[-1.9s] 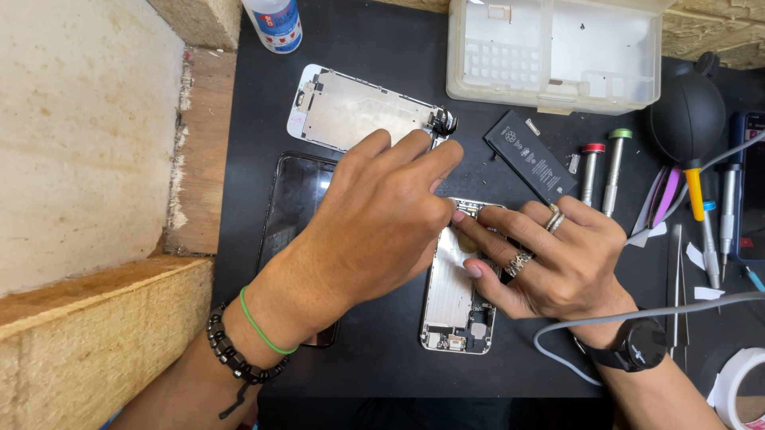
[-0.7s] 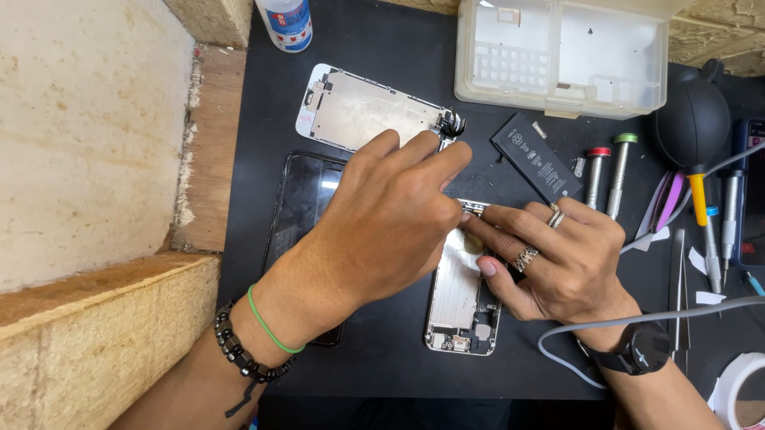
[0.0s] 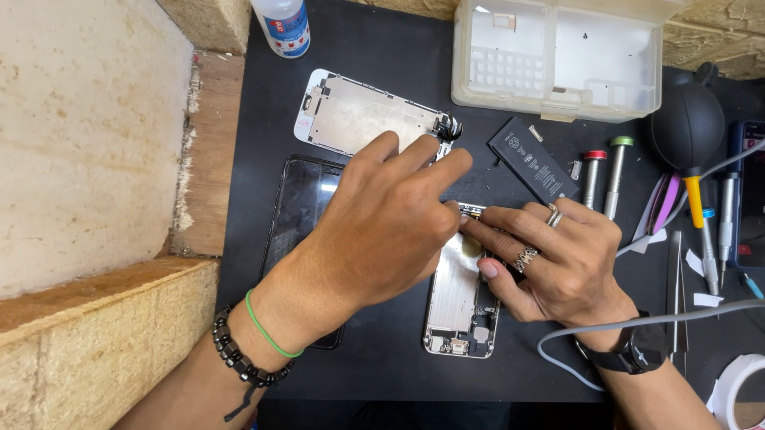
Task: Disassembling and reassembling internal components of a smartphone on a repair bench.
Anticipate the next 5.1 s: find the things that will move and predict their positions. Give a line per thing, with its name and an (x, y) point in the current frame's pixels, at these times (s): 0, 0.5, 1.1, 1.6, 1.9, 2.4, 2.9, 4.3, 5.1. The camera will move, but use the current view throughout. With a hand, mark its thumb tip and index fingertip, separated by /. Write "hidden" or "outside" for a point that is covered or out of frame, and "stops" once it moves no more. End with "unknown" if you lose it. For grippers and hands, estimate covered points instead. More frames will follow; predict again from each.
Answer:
left hand: (419, 201)/(411, 241) (422, 211)/(414, 239) (427, 215)/(414, 235) (433, 207)/(416, 239) (427, 215)/(411, 237) (428, 201)/(413, 226) (419, 201)/(412, 225) (418, 209)/(412, 236) (419, 210)/(410, 235)

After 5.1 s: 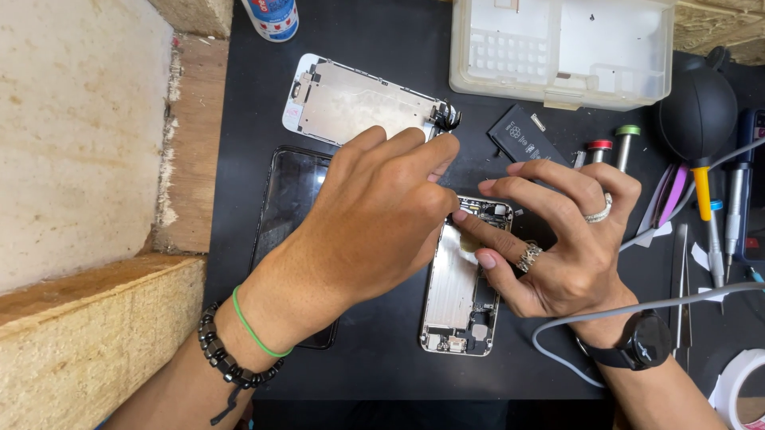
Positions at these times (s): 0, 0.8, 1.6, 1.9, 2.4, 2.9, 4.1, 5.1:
left hand: (414, 204)/(406, 230) (416, 200)/(406, 229) (402, 197)/(404, 234) (400, 196)/(406, 236) (410, 196)/(409, 231) (427, 192)/(422, 224) (456, 203)/(421, 232) (458, 202)/(450, 197)
right hand: (488, 242)/(455, 215) (485, 233)/(456, 218) (501, 242)/(457, 219) (491, 243)/(452, 217) (542, 224)/(486, 203) (598, 213)/(523, 188) (683, 222)/(570, 180) (718, 162)/(624, 124)

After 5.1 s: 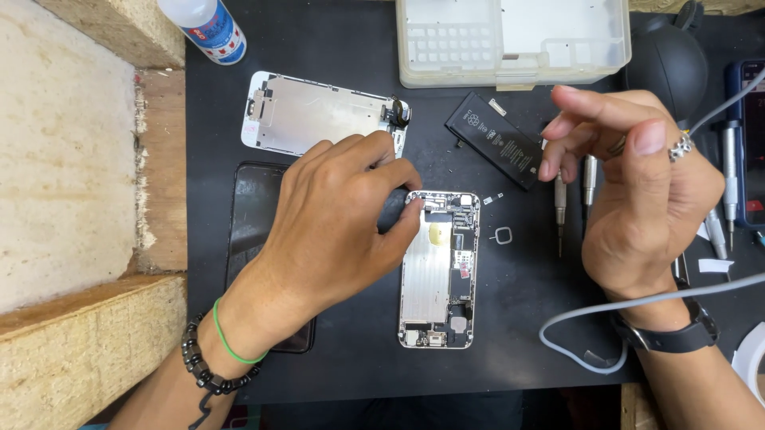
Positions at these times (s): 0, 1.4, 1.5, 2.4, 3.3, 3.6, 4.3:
left hand: (414, 197)/(405, 192) (411, 190)/(409, 193) (409, 191)/(410, 190) (402, 190)/(399, 201) (399, 185)/(404, 181) (395, 190)/(399, 193) (394, 191)/(395, 199)
right hand: (650, 126)/(567, 98) (430, 193)/(435, 185) (429, 193)/(437, 188) (418, 197)/(434, 188) (418, 206)/(424, 186) (417, 208)/(422, 191) (421, 210)/(412, 205)

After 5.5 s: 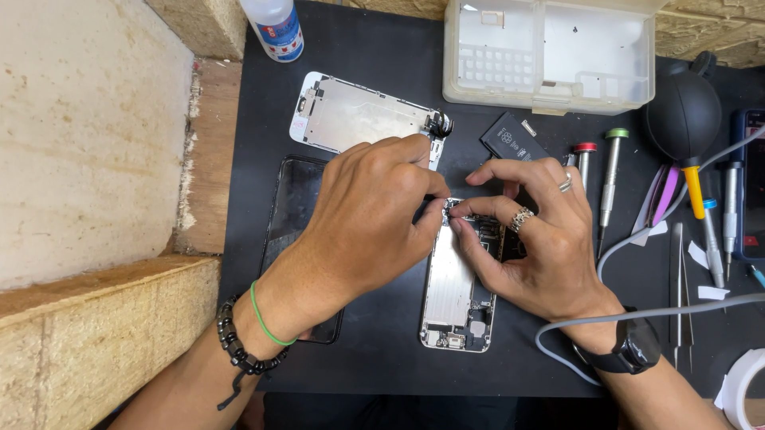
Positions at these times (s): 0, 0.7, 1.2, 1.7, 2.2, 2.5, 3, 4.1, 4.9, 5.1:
left hand: (431, 198)/(436, 202) (434, 196)/(436, 204) (435, 197)/(437, 205) (435, 197)/(433, 205) (433, 199)/(440, 201) (426, 208)/(423, 217) (444, 225)/(433, 204) (439, 223)/(424, 210) (432, 221)/(416, 211) (434, 219)/(419, 206)
right hand: (459, 214)/(459, 208) (456, 217)/(463, 212) (449, 221)/(458, 221) (455, 220)/(465, 193) (454, 216)/(466, 192) (463, 212)/(476, 193) (457, 205)/(466, 202) (484, 197)/(453, 202) (466, 194)/(450, 204) (475, 194)/(449, 205)

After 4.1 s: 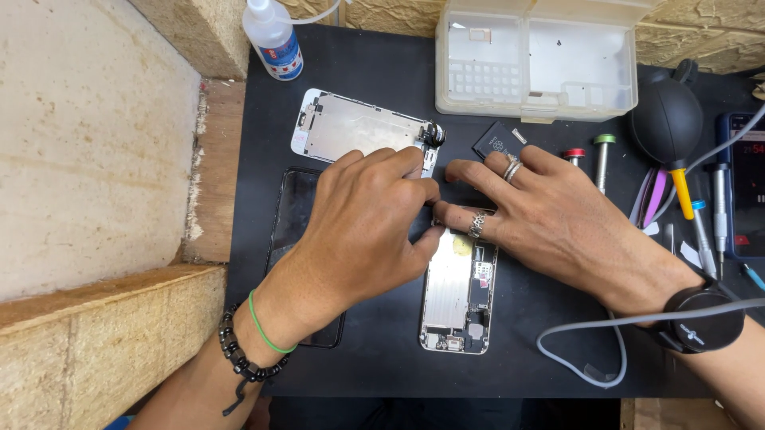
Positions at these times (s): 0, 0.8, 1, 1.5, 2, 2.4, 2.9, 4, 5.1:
small black phone component: hidden hidden hidden hidden hidden (490, 216) (515, 225) (546, 192) (542, 196)
left hand: (437, 226)/(422, 215) (430, 225)/(415, 215) (432, 222)/(418, 211) (438, 227)/(424, 213) (436, 233)/(429, 207) (423, 226)/(416, 235) (422, 206)/(410, 242) (420, 207)/(408, 239) (435, 209)/(418, 232)
right hand: (479, 201)/(450, 207) (462, 198)/(447, 208) (471, 198)/(446, 209) (475, 195)/(449, 202) (497, 196)/(455, 198) (498, 221)/(500, 209) (519, 225)/(533, 229) (552, 192)/(565, 192) (548, 192)/(557, 194)

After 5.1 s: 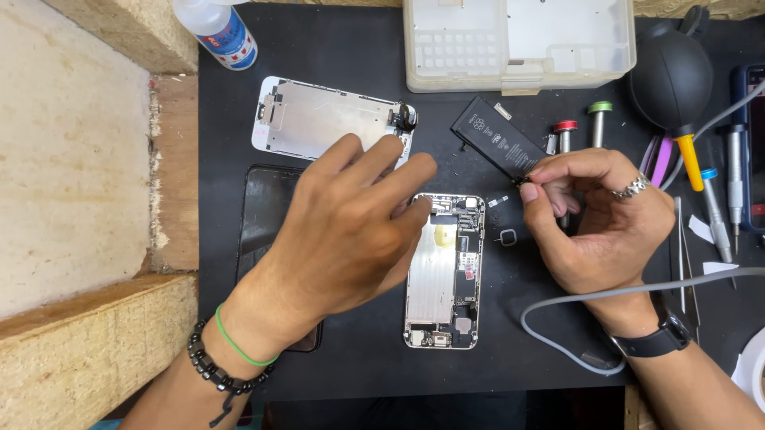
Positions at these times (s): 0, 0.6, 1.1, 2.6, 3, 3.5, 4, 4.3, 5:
left hand: (402, 204)/(382, 231) (400, 218)/(380, 239) (410, 187)/(398, 225) (436, 187)/(416, 224) (428, 194)/(404, 231) (436, 184)/(436, 164) (433, 195)/(430, 188) (424, 207)/(423, 197) (388, 184)/(421, 207)
right hand: (528, 176)/(538, 178) (524, 177)/(535, 178) (524, 178)/(535, 179) (515, 185)/(529, 184) (517, 181)/(531, 180) (512, 181)/(526, 180) (515, 178)/(530, 179) (513, 180)/(529, 179) (521, 175)/(532, 176)

